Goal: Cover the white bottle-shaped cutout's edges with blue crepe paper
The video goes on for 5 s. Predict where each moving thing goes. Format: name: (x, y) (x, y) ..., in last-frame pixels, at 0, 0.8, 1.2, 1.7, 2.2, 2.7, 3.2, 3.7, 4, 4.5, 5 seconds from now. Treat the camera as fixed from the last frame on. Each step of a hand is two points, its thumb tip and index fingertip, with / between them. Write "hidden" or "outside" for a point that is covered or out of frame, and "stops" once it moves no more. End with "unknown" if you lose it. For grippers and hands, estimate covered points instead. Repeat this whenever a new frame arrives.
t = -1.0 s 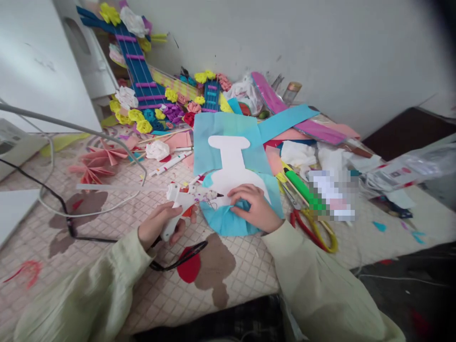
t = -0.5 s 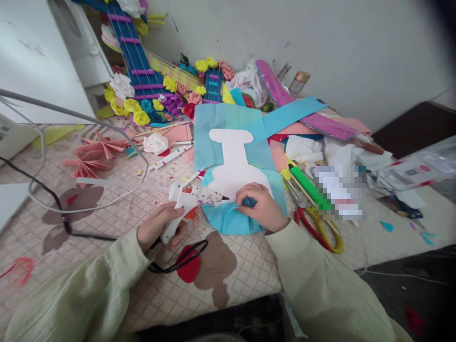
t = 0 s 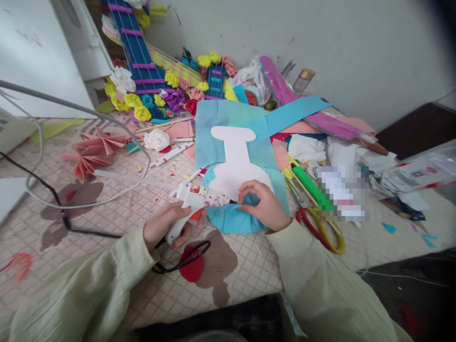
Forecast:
white hot glue gun: (195, 202) (197, 204) (197, 204) (197, 204) (197, 204) (198, 204) (198, 204) (197, 205) (196, 205) (191, 204) (177, 194)
left hand: (195, 210)/(206, 216) (197, 212)/(205, 219) (197, 212)/(204, 220) (198, 213)/(204, 221) (197, 212)/(203, 219) (198, 212)/(204, 218) (198, 213)/(204, 220) (197, 214)/(202, 223) (198, 214)/(197, 228) (192, 213)/(190, 230) (177, 203)/(190, 204)

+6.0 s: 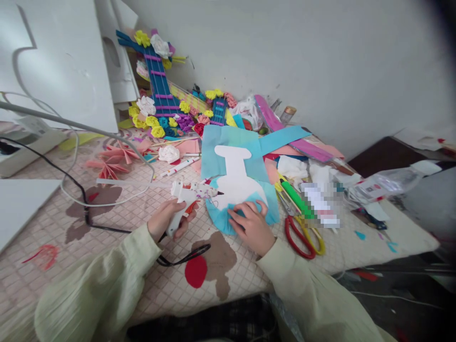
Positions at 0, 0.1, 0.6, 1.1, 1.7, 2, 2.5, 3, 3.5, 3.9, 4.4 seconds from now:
left hand: (189, 204)/(196, 207) (189, 204)/(194, 209) (189, 204)/(196, 207) (186, 202)/(195, 203) (186, 204)/(194, 202) (187, 204)/(195, 204) (187, 204)/(194, 205) (187, 204)/(194, 204) (184, 204)/(193, 199) (185, 204)/(195, 202) (185, 205)/(192, 204)
right hand: (232, 220)/(227, 215) (231, 220)/(227, 213) (233, 214)/(229, 210) (274, 199)/(272, 200) (303, 200)/(300, 201) (311, 202)/(310, 201) (334, 218)/(336, 221) (324, 217)/(321, 224) (314, 218)/(304, 204) (312, 218)/(299, 203) (311, 218)/(296, 206)

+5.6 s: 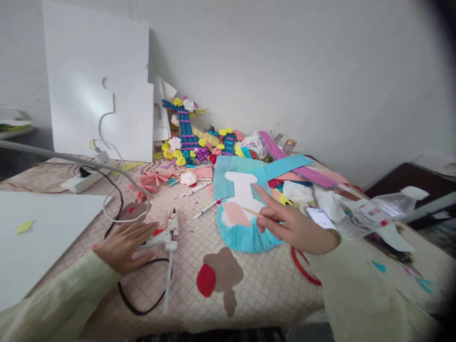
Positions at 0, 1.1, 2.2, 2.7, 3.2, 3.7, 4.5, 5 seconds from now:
small pink paper piece: (235, 215) (224, 265) hidden (173, 187) stops
thin wooden stick: (251, 212) (245, 246) (276, 232) (247, 229) (247, 222) (246, 228) (289, 210) hidden
left hand: (151, 249)/(160, 228) (235, 248)/(232, 253) unknown
right hand: (263, 220)/(253, 186) (259, 250)/(243, 208) (290, 245)/(275, 231) (256, 231)/(250, 231) (254, 225)/(249, 225) (255, 229)/(249, 230) (289, 211)/(286, 208) (276, 261)/(278, 241)

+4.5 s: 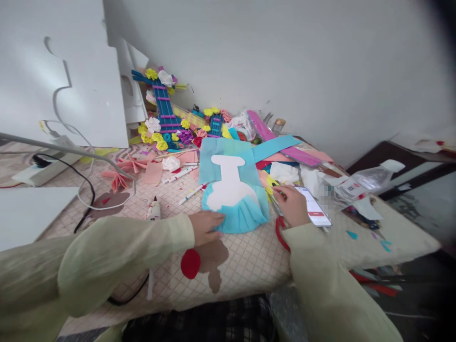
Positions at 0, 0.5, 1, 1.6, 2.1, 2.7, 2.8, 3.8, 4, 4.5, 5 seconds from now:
blue crepe paper with white bottle-shaped cutout: (231, 182) (231, 182) (221, 182) (214, 204) (215, 203) (215, 203) (216, 203) (216, 202) stops
left hand: (221, 235)/(226, 224) (160, 300)/(175, 269) (181, 324)/(198, 325) (198, 286)/(205, 280) (204, 283)/(215, 258) (205, 275)/(210, 250) (207, 279)/(215, 255) (222, 270)/(226, 263) (232, 268)/(228, 263) (223, 252)/(222, 256) (224, 263)/(231, 252)
right hand: (274, 191)/(271, 189) (259, 239)/(263, 221) (231, 225)/(234, 226) (248, 269)/(245, 263) (233, 249)/(235, 255) (234, 253)/(239, 250) (234, 269)/(240, 256) (244, 248)/(244, 249) (242, 245)/(244, 246) (228, 235)/(233, 235) (225, 236)/(231, 233)

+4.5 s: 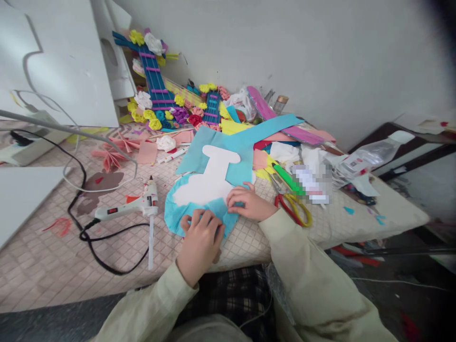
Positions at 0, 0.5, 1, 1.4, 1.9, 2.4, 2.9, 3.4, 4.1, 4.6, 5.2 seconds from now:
left hand: (222, 227)/(221, 230) (223, 236)/(230, 226) (233, 262)/(240, 241) (210, 242)/(209, 215) (213, 243)/(212, 215) (223, 248)/(224, 219) (216, 245)/(214, 215) (210, 244)/(206, 214) (208, 254)/(207, 224) (207, 252)/(209, 226) (213, 248)/(213, 222)
right hand: (226, 212)/(231, 212) (223, 213)/(229, 210) (224, 220)/(220, 219) (225, 229)/(225, 227) (235, 231)/(236, 232) (236, 232)/(236, 234) (237, 233)/(239, 236) (232, 227)/(227, 228) (217, 248)/(209, 226) (217, 226)/(211, 210) (214, 212)/(210, 200)

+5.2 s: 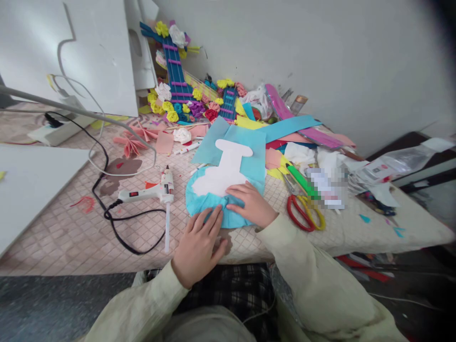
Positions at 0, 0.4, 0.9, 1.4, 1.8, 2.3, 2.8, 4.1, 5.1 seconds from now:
white hot glue gun: (156, 191) (156, 191) (156, 191) (156, 191) (156, 191) (156, 191) (151, 193) (274, 245) (251, 227)
left hand: (226, 239)/(227, 214) (226, 236)/(227, 214) (226, 235)/(228, 213) (226, 235)/(228, 213) (226, 236)/(228, 214) (220, 242)/(225, 211) (142, 208)/(142, 197) (226, 207)/(220, 208) (220, 204)/(217, 208)
right hand: (227, 206)/(224, 194) (233, 196)/(229, 189) (233, 217)/(224, 202) (233, 212)/(222, 198) (226, 216)/(218, 198) (273, 245)/(262, 215) (206, 318)/(202, 299) (268, 248)/(255, 243) (249, 227)/(237, 234)

